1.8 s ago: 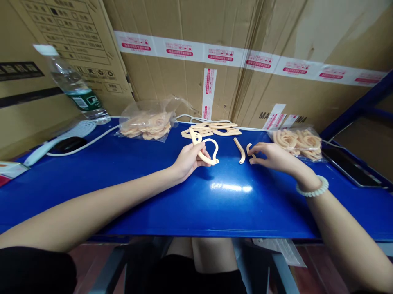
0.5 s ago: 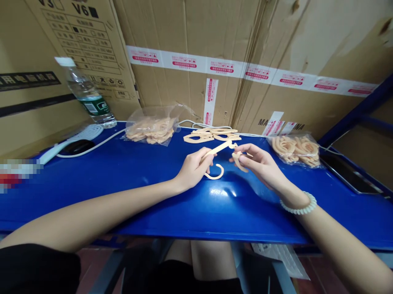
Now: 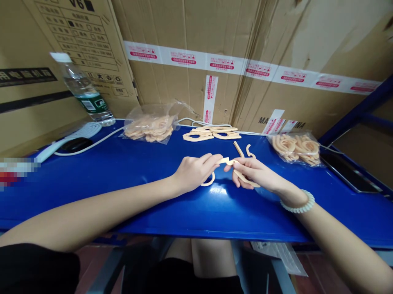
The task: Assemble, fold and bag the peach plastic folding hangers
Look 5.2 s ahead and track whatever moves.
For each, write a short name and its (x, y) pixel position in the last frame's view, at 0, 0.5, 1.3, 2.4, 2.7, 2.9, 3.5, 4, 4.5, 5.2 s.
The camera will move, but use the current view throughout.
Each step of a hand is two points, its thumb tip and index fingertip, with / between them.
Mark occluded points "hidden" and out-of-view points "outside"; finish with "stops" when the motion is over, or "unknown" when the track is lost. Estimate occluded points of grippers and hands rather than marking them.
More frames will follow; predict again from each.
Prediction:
peach hanger arm: (220, 161) (220, 164) (212, 156) (199, 162) (206, 162) (207, 162) (212, 165) (199, 155) (197, 152) (207, 150)
peach hanger hook: (211, 181) (206, 182) (207, 177) (216, 158) (216, 154) (222, 153) (240, 153) (234, 157) (230, 160) (226, 153)
small peach hanger clip: (243, 176) (241, 179) (241, 168) (251, 154) (251, 152) (251, 152) (251, 152) (251, 152) (251, 152) hidden
left hand: (217, 163)/(220, 159) (220, 167)/(210, 172) (214, 155)/(213, 163) (203, 144)/(204, 145) (206, 149)/(206, 146) (206, 149)/(207, 144) (221, 171)/(227, 164) (219, 174)/(216, 178) (217, 172)/(216, 180) (218, 172)/(220, 174)
right hand: (232, 163)/(226, 170) (226, 167)/(227, 178) (237, 157)/(231, 161) (252, 154)/(244, 153) (224, 180)/(216, 167) (223, 179)/(218, 172) (224, 177)/(225, 171) (222, 183)/(223, 175) (223, 182)/(223, 177) (229, 165)/(226, 164)

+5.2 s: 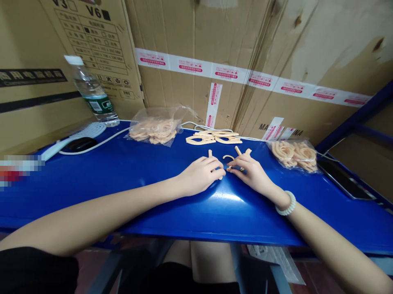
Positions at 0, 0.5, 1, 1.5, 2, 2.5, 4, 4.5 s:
left hand: (220, 175)/(222, 177) (216, 173)/(215, 171) (213, 172)/(212, 169) (213, 172)/(212, 169) (213, 172)/(213, 168) (214, 172)/(212, 169) (193, 143)/(192, 141) (205, 143)/(208, 137)
right hand: (230, 169)/(227, 168) (232, 168)/(225, 162) (253, 168)/(249, 164) (250, 160)/(245, 156) (233, 170)/(224, 161) (242, 164)/(238, 166) (227, 188)/(223, 187) (239, 159)/(240, 145)

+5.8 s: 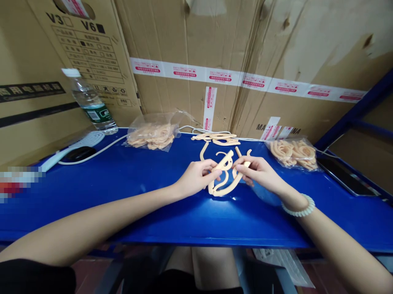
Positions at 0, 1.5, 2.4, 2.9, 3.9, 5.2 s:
peach hanger arm: (221, 167) (210, 189) (208, 201) (208, 201) (202, 179) (209, 175)
peach hanger hook: (223, 180) hidden (207, 196) (208, 195) (211, 181) (217, 177)
peach hanger arm: (233, 184) (217, 179) (219, 183) (219, 182) (218, 177) (221, 167)
small peach hanger clip: (236, 170) (252, 164) (249, 180) (237, 180) (256, 158) (252, 156)
small peach hanger clip: (228, 163) hidden hidden hidden (209, 163) (215, 159)
left hand: (222, 171)/(220, 172) (227, 176)/(223, 176) (222, 180)/(217, 191) (223, 180)/(218, 193) (215, 167)/(220, 165) (218, 162)/(219, 167)
right hand: (234, 166)/(234, 171) (232, 172)/(234, 170) (235, 179)/(226, 184) (234, 181)/(227, 188) (257, 159)/(254, 157) (222, 187)/(219, 188)

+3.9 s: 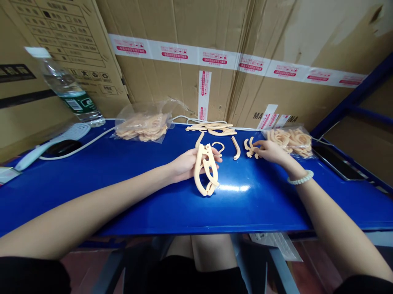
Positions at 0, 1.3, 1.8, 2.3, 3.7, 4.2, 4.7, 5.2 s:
peach hanger arm: (198, 170) (205, 166) (203, 158) (200, 158) (197, 156) (201, 158) (202, 156) (203, 152)
peach hanger hook: (208, 171) (213, 168) (216, 154) (214, 152) (209, 151) (214, 156) stops
peach hanger arm: (214, 166) (217, 154) (233, 161) (236, 157) (232, 143) stops
small peach hanger clip: (204, 153) (211, 149) (203, 144) (199, 143) (195, 142) (202, 145) (206, 144) (208, 142)
left hand: (211, 157)/(217, 155) (215, 152)/(216, 157) (210, 146)/(207, 151) (207, 144)/(204, 150) (198, 143)/(200, 148) (207, 154)/(206, 146) (209, 152)/(209, 146) (210, 152)/(212, 146)
right hand: (254, 148)/(251, 146) (218, 177)/(216, 178) (223, 169)/(226, 172) (227, 167)/(227, 174) (234, 157)/(232, 156) (231, 158)/(226, 155) (248, 154)/(244, 149) (245, 148)/(242, 142)

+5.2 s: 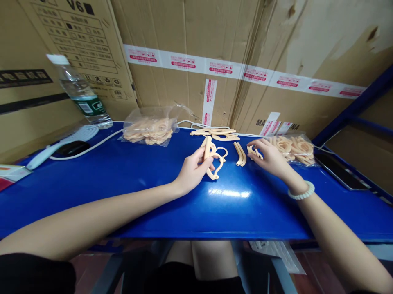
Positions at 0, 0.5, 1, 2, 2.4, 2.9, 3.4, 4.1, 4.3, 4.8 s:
peach hanger arm: (207, 158) (211, 156) (213, 156) (215, 158) (221, 165) (221, 168) (215, 162) (199, 172) (200, 171) (203, 167)
peach hanger hook: (220, 162) (220, 165) (222, 172) (211, 192) (209, 189) (207, 190) (207, 186) (216, 173) (219, 170) (219, 160)
small peach hanger clip: (212, 148) (219, 149) (223, 151) (241, 170) (242, 179) (240, 183) (241, 177) (253, 152) (254, 152) (256, 152)
left hand: (214, 157)/(216, 152) (216, 157)/(218, 153) (216, 157)/(221, 154) (215, 160)/(222, 155) (217, 168)/(219, 164) (212, 168)/(210, 172) (215, 161)/(212, 168) (211, 156)/(209, 158) (208, 153)/(208, 155) (206, 149)/(205, 151)
right hand: (248, 154)/(245, 148) (232, 171)/(221, 164) (230, 175)/(224, 173) (233, 161)/(229, 153) (228, 167)/(227, 175) (225, 169)/(228, 181) (227, 164)/(227, 172) (255, 152)/(248, 153) (257, 153)/(246, 151) (221, 184)/(214, 175)

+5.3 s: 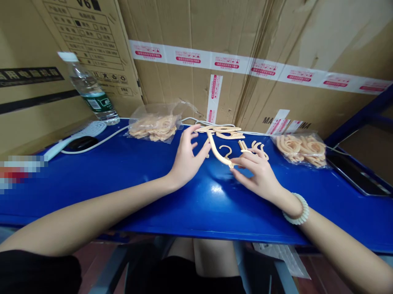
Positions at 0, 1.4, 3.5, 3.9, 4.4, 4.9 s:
peach hanger arm: (217, 153) (198, 152) (206, 141) stops
peach hanger hook: (239, 164) (238, 165) (229, 153) stops
left hand: (209, 144)/(205, 129) (221, 167)/(223, 164) (211, 158)/(210, 159) stops

